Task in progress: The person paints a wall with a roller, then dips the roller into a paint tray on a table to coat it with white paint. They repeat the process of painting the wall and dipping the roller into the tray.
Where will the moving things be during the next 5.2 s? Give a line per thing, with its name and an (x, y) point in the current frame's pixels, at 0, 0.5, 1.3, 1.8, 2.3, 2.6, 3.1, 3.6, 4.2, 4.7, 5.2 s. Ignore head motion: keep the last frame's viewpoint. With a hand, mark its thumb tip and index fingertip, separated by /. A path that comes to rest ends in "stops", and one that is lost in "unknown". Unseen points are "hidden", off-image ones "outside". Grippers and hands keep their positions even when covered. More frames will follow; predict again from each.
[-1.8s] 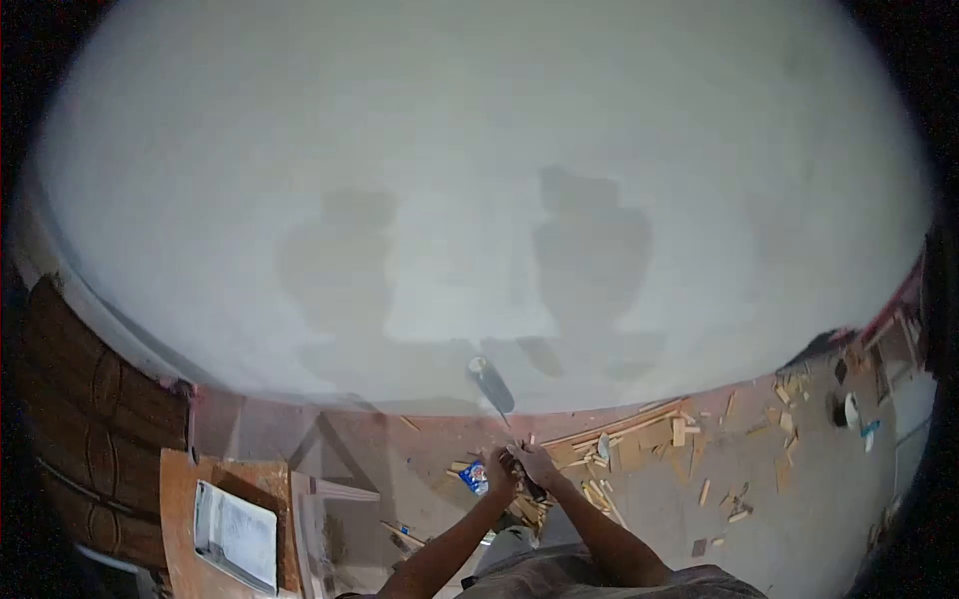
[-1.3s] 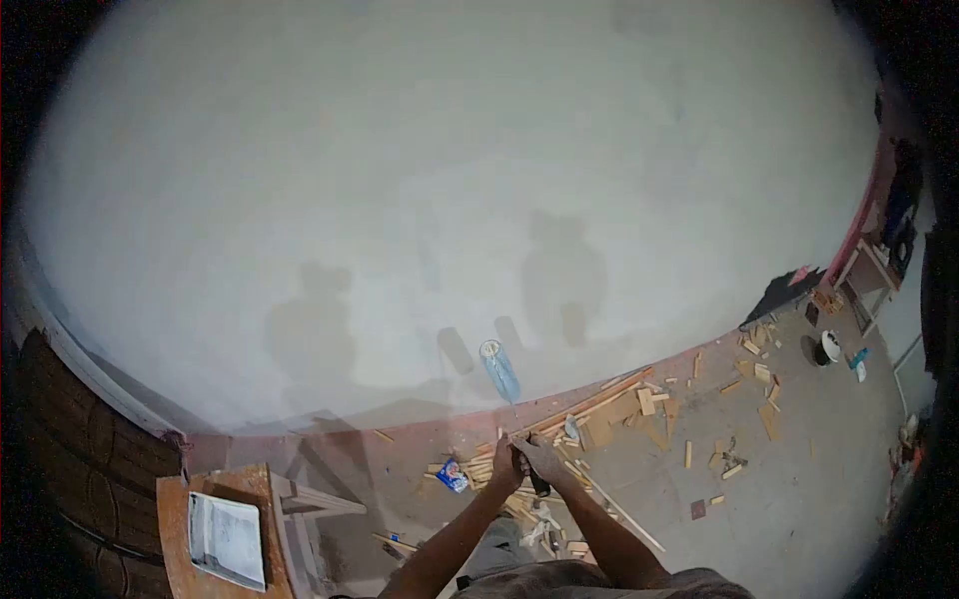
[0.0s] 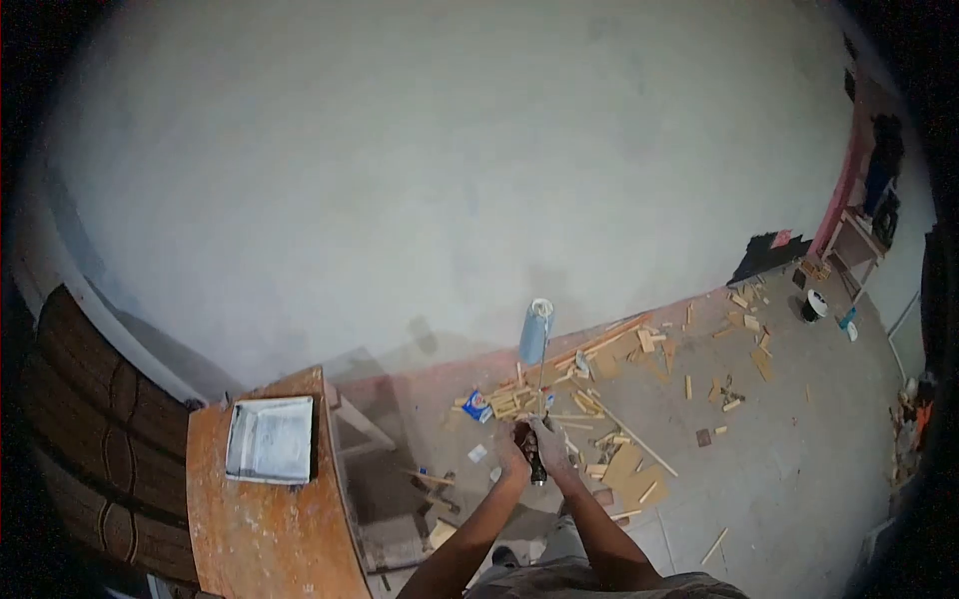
paint roller with blue sleeve: (535, 332) (442, 364) (277, 405) (248, 427) (240, 443) (240, 452) stops
white-coated paint tray: (271, 440) (271, 440) (266, 445) (282, 460) (287, 460) (282, 460) (282, 462) (283, 458) (274, 460) stops
left hand: (508, 421)/(528, 422) (458, 444)/(467, 449) (278, 478)/(268, 477) (296, 501)/(281, 494) (301, 505)/(290, 498) (297, 504)/(290, 498) (297, 505)/(289, 499) (290, 504)/(277, 499) stops
right hand: (533, 417)/(530, 430) (470, 453)/(481, 459) (327, 471)/(339, 477) (290, 470)/(293, 466) (268, 467)/(286, 472) (277, 475)/(277, 471) (292, 460)/(296, 458) (304, 453)/(303, 443) (295, 453)/(300, 450) stops

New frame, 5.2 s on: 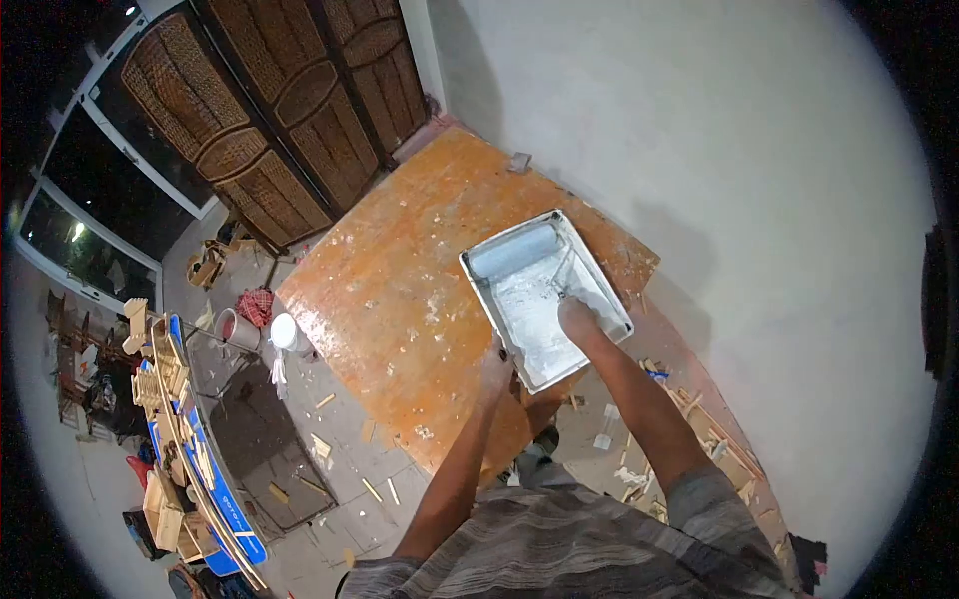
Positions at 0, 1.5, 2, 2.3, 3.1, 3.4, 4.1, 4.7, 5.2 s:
paint roller with blue sleeve: (514, 252) (577, 277) (563, 300) (565, 295) (584, 319) (564, 313) (565, 317) (588, 230) (568, 318)
left hand: (512, 357)/(500, 333) (507, 346)/(499, 328) (507, 344)/(501, 325) (509, 344)/(499, 323) (509, 344)/(503, 323) (514, 344)/(506, 323) (513, 340)/(513, 328) (502, 340)/(496, 322) (474, 326)/(474, 312)
right hand: (567, 314)/(568, 313) (621, 405)/(624, 409) (598, 387)/(606, 388) (603, 391)/(604, 379) (648, 384)/(657, 402) (629, 378)/(628, 371) (614, 382)/(615, 374) (639, 355)/(636, 361) (659, 360)/(660, 358)

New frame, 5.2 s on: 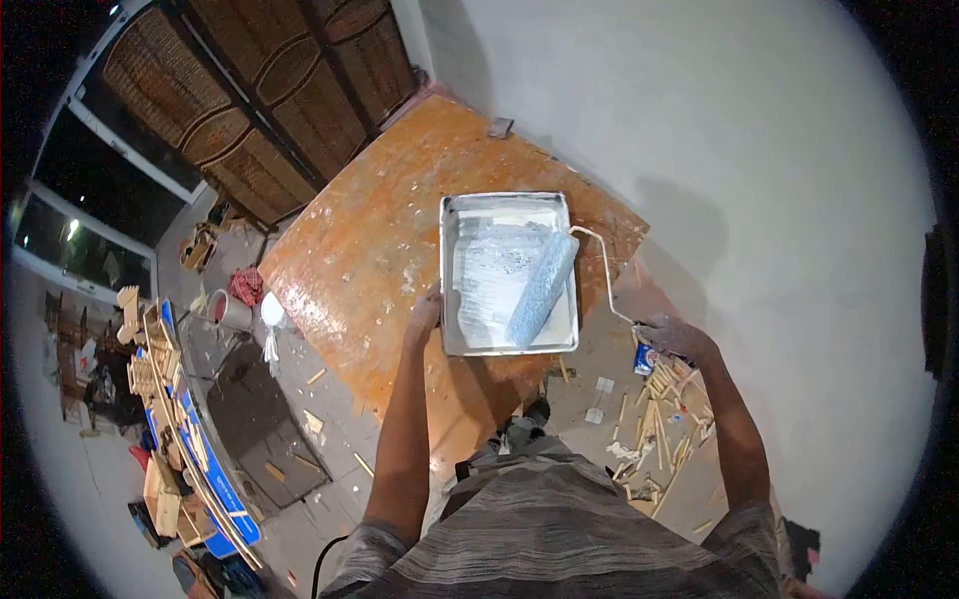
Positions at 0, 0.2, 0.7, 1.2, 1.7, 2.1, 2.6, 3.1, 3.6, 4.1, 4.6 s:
paint roller with blue sleeve: (544, 288) (522, 295) (445, 278) (525, 311) (448, 282) (465, 303) (501, 320) (492, 259) (536, 307) (560, 281) (536, 274)
white-coated paint tray: (508, 274) (491, 278) (493, 283) (492, 284) (491, 285) (498, 284) (507, 283) (505, 274) (507, 276) (464, 291) (468, 301)
left hand: (448, 296)/(449, 281) (428, 282)/(426, 277) (417, 286)/(416, 288) (418, 286)/(414, 294) (415, 287)/(411, 296) (425, 291)/(421, 298) (438, 304)/(442, 312) (443, 304)/(449, 311) (446, 312)/(455, 317) (391, 333)/(389, 335) (388, 319)/(375, 299)
right hand: (643, 334)/(645, 333) (625, 324)/(630, 327) (535, 312)/(546, 310) (620, 325)/(630, 321) (535, 338)/(541, 335) (531, 378)/(543, 385) (539, 430)/(544, 413) (508, 355)/(516, 360) (547, 425)/(552, 414) (611, 390)/(620, 394) (587, 385)/(597, 396)

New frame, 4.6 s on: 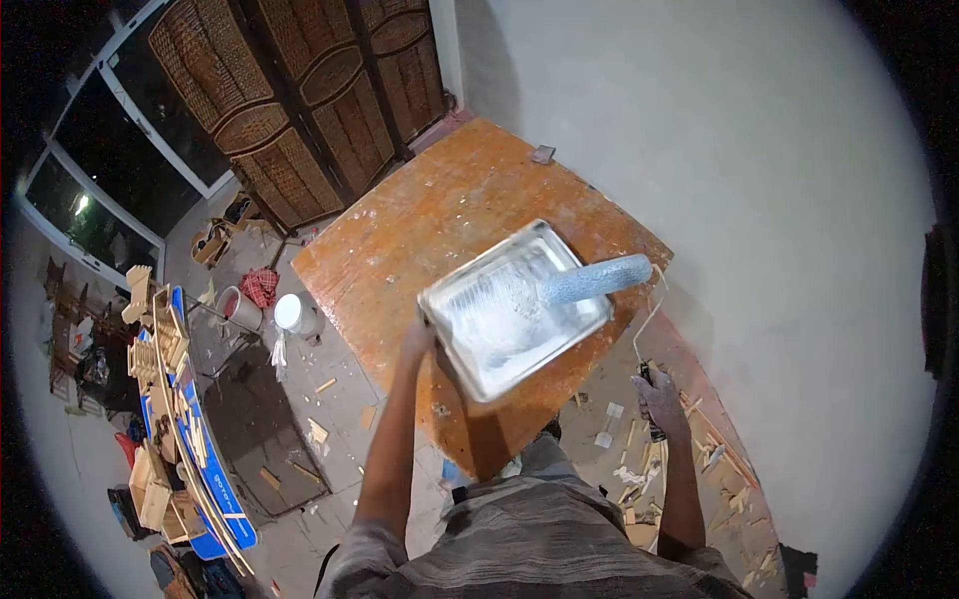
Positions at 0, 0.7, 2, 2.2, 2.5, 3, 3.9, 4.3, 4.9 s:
paint roller with blue sleeve: (595, 280) (545, 296) (486, 326) (465, 303) (451, 292) (523, 296) (841, 430) (859, 456) hidden
white-coated paint tray: (514, 310) (498, 327) (499, 328) (499, 328) (494, 321) (501, 302) stops
left hand: (437, 320)/(425, 300) (407, 314)/(395, 309) (456, 374)/(446, 354) (458, 375)/(446, 354) (459, 371)/(442, 355) (427, 362)/(432, 367) (757, 423)/(750, 422) (797, 486)/(794, 487) (854, 480)/(852, 483)
right hand: (637, 381)/(645, 391) (605, 385)/(610, 396) (563, 383)/(565, 385) (537, 368)/(538, 370) (521, 365)/(523, 365) (580, 396)/(588, 411) (797, 500)/(793, 505) (820, 506)/(814, 509) (875, 491)/(872, 493)

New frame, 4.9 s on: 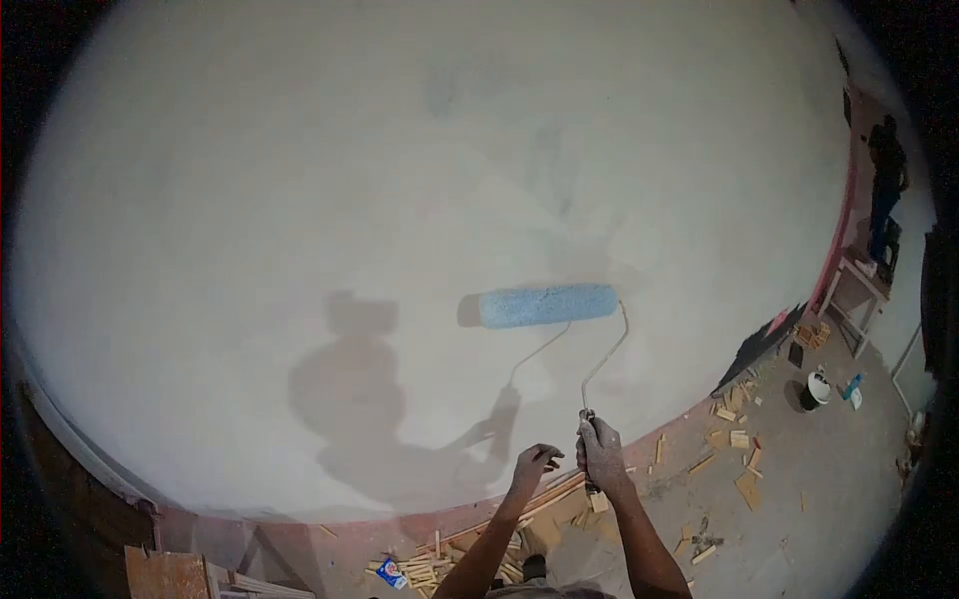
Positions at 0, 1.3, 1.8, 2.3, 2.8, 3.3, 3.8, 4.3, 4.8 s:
paint roller with blue sleeve: (548, 305) (432, 141) (405, 60) outside outside outside outside outside outside
left hand: (551, 452)/(557, 454) (503, 353)/(501, 347) (448, 242)/(447, 221) (439, 24)/(482, 24) (465, 52)/(489, 47) (416, 102)/(439, 97) (393, 0)/(414, 16) (396, 15)/(405, 38) (439, 37)/(445, 64)
right hand: (584, 426)/(583, 437) (509, 285)/(501, 303) (458, 216)/(472, 180) outside (439, 7)/outside (406, 55)/(426, 16) outside outside outside/(438, 2)

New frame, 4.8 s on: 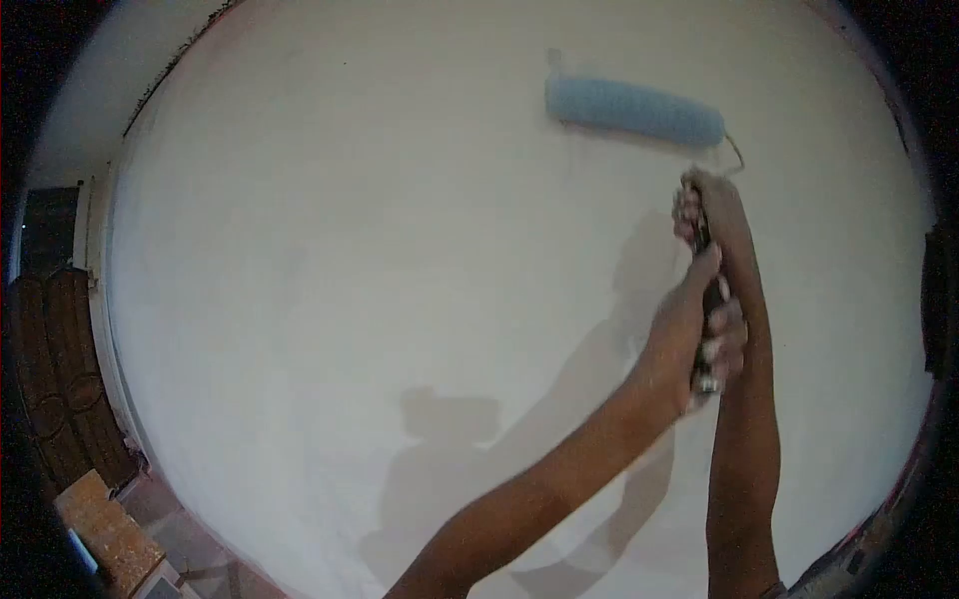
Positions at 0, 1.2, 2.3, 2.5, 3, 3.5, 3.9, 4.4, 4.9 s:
paint roller with blue sleeve: (635, 111) (658, 51) (683, 241) (682, 115) (678, 244) (653, 38) (680, 205) (665, 46) (678, 56)
left hand: (712, 240)/(715, 285) (698, 184)/(710, 236) (706, 436)/(720, 482) (718, 305)/(736, 358) (696, 448)/(703, 497) (706, 162)/(724, 216) (705, 401)/(720, 448) (710, 206)/(730, 259) (724, 223)/(750, 272)
right hand: (686, 160)/(682, 176) (682, 138)/(702, 104) (714, 297)/(777, 232) (704, 183)/(759, 130) (722, 313)/(779, 244) (685, 85)/(724, 37) (728, 271)/(773, 199) (705, 118)/(751, 98) (719, 130)/(764, 108)

